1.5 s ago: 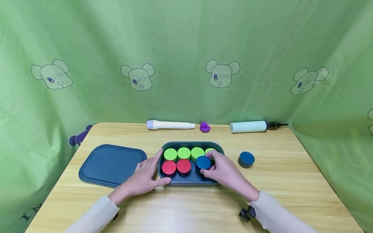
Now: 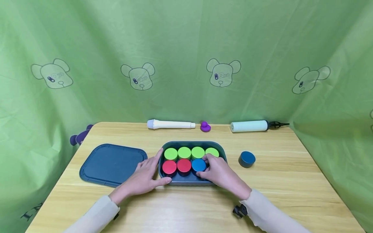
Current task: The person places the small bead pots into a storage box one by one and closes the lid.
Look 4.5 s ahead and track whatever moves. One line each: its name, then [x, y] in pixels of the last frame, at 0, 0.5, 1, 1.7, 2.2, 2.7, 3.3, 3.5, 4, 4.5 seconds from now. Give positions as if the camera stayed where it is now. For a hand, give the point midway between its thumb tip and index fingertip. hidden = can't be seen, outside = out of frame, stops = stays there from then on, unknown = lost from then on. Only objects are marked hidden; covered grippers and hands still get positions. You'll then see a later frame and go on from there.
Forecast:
right hand: [209, 167] [210, 166] [214, 164] [224, 160] [233, 158] [246, 154] [256, 155] stops

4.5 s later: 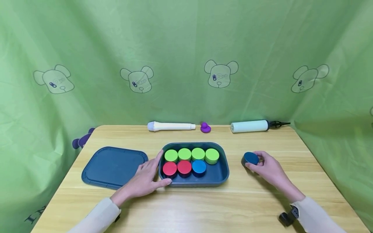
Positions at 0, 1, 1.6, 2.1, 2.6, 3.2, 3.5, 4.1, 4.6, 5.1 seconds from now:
blue bead pot: [250, 161] [247, 156] [242, 156] [234, 158] [227, 158] [218, 161] [217, 165] [215, 167] stops
right hand: [258, 158] [255, 153] [249, 153] [241, 156] [233, 156] [226, 158] [224, 161] [223, 165] [222, 166] [221, 170]

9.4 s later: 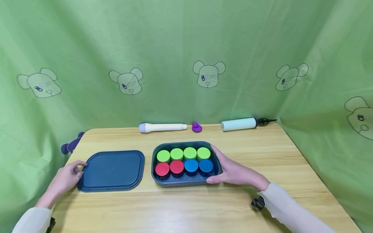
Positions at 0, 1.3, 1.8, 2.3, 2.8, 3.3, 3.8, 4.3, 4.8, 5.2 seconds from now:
dark blue box lid: [111, 171] [108, 167] [108, 162] [111, 154] [130, 149] [155, 147] [172, 146] [184, 148] [185, 142] [186, 137]
left hand: [96, 167] [89, 162] [88, 158] [90, 153] [110, 145] [133, 142] [150, 141] [159, 143] stops
right hand: [216, 158] [217, 159] [217, 159] [217, 149] [211, 142] [206, 136] [211, 137] [222, 139] [225, 139] [227, 140]

